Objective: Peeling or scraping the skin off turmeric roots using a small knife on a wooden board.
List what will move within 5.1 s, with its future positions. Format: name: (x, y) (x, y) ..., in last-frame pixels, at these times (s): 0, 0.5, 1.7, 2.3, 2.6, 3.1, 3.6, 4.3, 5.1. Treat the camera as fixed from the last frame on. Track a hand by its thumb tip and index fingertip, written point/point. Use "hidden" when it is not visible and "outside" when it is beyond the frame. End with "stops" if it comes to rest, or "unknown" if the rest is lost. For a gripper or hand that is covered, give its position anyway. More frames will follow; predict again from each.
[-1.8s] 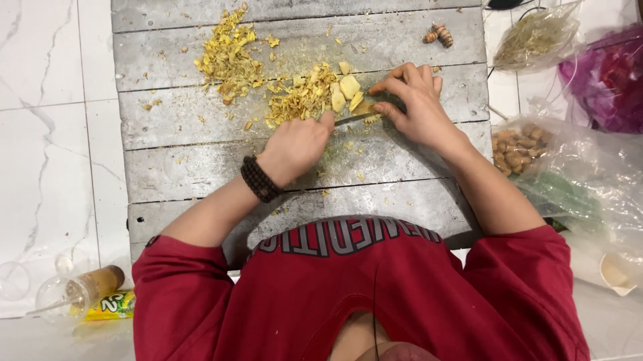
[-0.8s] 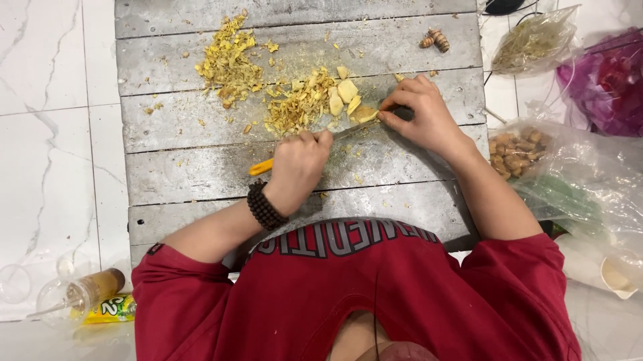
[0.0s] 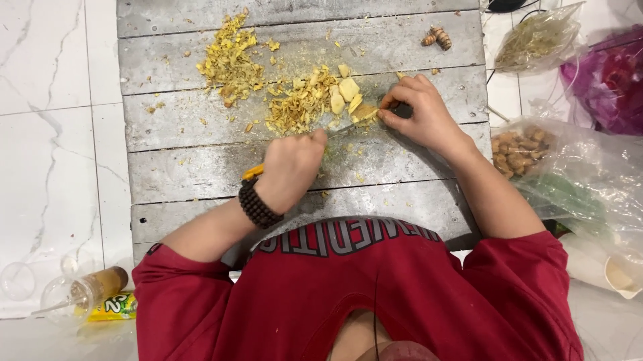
small knife with yellow handle: (314, 139) (290, 141) hidden (286, 135) (283, 131) (290, 128) (335, 130) (340, 143) (338, 153)
small pale yellow root wedge: (369, 115) (371, 116) (357, 102) (361, 103) (367, 103) (388, 84) stops
left hand: (305, 146)/(310, 152) (288, 143)/(293, 147) (284, 128)/(299, 108) (265, 147)/(277, 141) (265, 137)/(273, 132) (274, 132)/(283, 128) (312, 153)/(339, 125) (331, 156)/(353, 126) (328, 178)/(347, 140)
right hand: (382, 117)/(384, 108) (380, 118)/(380, 108) (363, 110)/(362, 103) (373, 104)/(371, 103) (371, 110)/(368, 99) (393, 81)/(392, 80) (372, 119)/(372, 113) (377, 118)/(373, 114) (370, 115)/(372, 107)

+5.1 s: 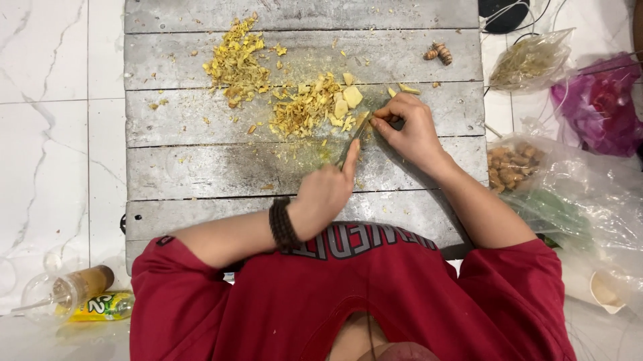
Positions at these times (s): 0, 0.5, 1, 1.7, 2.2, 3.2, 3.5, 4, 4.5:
small knife with yellow handle: (342, 158) (344, 162) (350, 152) (349, 153) (352, 155) (353, 149) (353, 151) (346, 158) (338, 138)
thin yellow root slice: (364, 118) (365, 118) (364, 118) (366, 118) (366, 119) (365, 119) (366, 119) (381, 121) (370, 113)
left hand: (331, 182)/(351, 146) (329, 181)/(348, 147) (336, 163)/(359, 129) (343, 163)/(361, 133) (349, 164)/(364, 142) (348, 161)/(364, 139) (342, 167)/(362, 138) (339, 173)/(356, 148) (334, 153)/(350, 118)
right hand: (374, 123)/(376, 116) (373, 123)/(376, 115) (372, 126)/(372, 120) (376, 123)/(377, 119) (372, 125)/(377, 123) (371, 124)/(375, 119) (373, 125)/(374, 119) (388, 127)/(391, 119) (372, 118)/(371, 108)

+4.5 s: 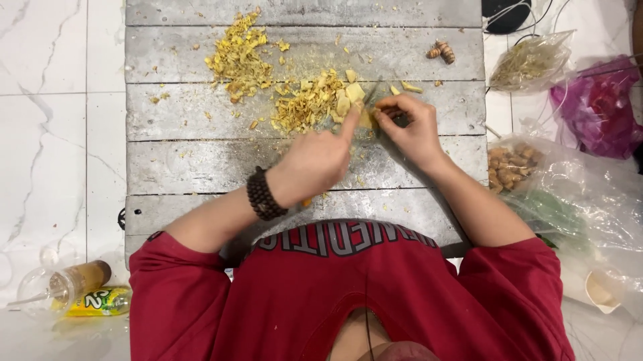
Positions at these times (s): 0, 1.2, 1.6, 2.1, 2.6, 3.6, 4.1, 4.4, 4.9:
small knife with yellow handle: (342, 135) (354, 146) (358, 146) (354, 149) (354, 143) (341, 144) (348, 149) stops
left hand: (337, 150)/(353, 115) (350, 158)/(367, 123) (352, 161)/(369, 123) (350, 163)/(363, 124) (343, 163)/(360, 127) (328, 157)/(349, 131) (340, 161)/(360, 130) (339, 160)/(362, 130) (329, 166)/(358, 132)
right hand: (375, 116)/(374, 106) (377, 119)/(380, 119) (376, 119)/(381, 119) (375, 120)/(379, 121) (389, 111)/(390, 107) (374, 123)/(374, 116) (374, 125)/(376, 121) (379, 121)/(379, 110) (381, 127)/(378, 115)

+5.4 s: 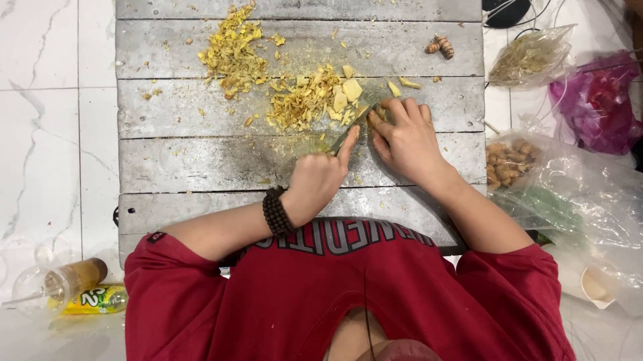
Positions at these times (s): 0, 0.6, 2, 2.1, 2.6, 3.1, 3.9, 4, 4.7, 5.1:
left hand: (332, 162)/(351, 131) (328, 157)/(353, 128) (334, 159)/(357, 131) (333, 158)/(355, 131) (334, 160)/(360, 131) (331, 155)/(356, 126) (328, 146)/(350, 115) (334, 157)/(357, 128) (323, 146)/(345, 120) (324, 162)/(358, 127)
right hand: (377, 135)/(372, 118) (382, 137)/(372, 116) (382, 138)/(377, 130) (381, 139)/(376, 129) (385, 130)/(381, 119) (378, 134)/(373, 120) (392, 119)/(390, 110) (388, 118)/(386, 108) (378, 132)/(376, 120) (378, 140)/(375, 129)

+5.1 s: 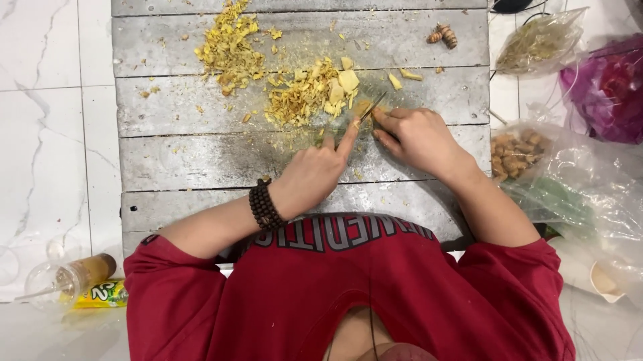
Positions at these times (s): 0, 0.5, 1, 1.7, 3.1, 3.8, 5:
small knife with yellow handle: (344, 140) (345, 147) (338, 141) (327, 143) (326, 132) (324, 133) (320, 135)
left hand: (323, 158)/(357, 121) (340, 157)/(361, 124) (332, 149)/(360, 122) (321, 147)/(352, 121) (319, 142)/(347, 117) (320, 146)/(347, 119) (321, 139)/(349, 115)
right hand: (379, 134)/(376, 122) (376, 138)/(374, 125) (374, 140)/(373, 122) (372, 136)/(370, 114) (375, 136)/(368, 116) (378, 130)/(378, 106) (373, 134)/(373, 108)

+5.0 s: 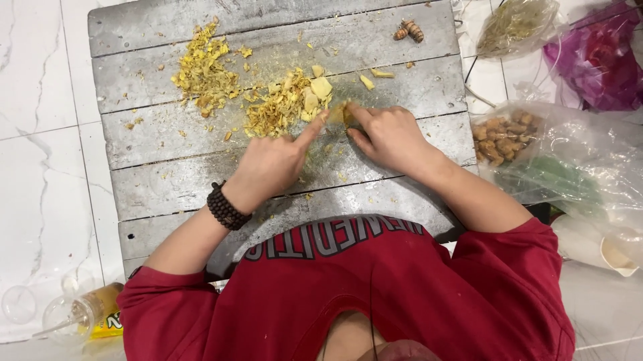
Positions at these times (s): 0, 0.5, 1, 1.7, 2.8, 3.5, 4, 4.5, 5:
small knife with yellow handle: (297, 143) hidden hidden hidden (335, 115) (337, 119) (338, 124) (332, 132) (335, 133)
thin yellow root slice: hidden hidden hidden (343, 81) (345, 93) (338, 101) (351, 103) (345, 107) (344, 114)
left hand: (298, 147)/(323, 120) (266, 120)/(277, 90) (247, 113)/(255, 89) (295, 130)/(304, 105) (320, 135)/(328, 105) (320, 138)/(331, 115) (322, 143)/(332, 114) stops
right hand: (352, 136)/(349, 110) (346, 117)/(340, 103) (325, 128)/(320, 104) (344, 95)/(345, 80) (351, 114)/(355, 103) (334, 121)/(336, 117) (346, 123)/(347, 114) (347, 108)/(346, 98) (347, 111)/(343, 103)

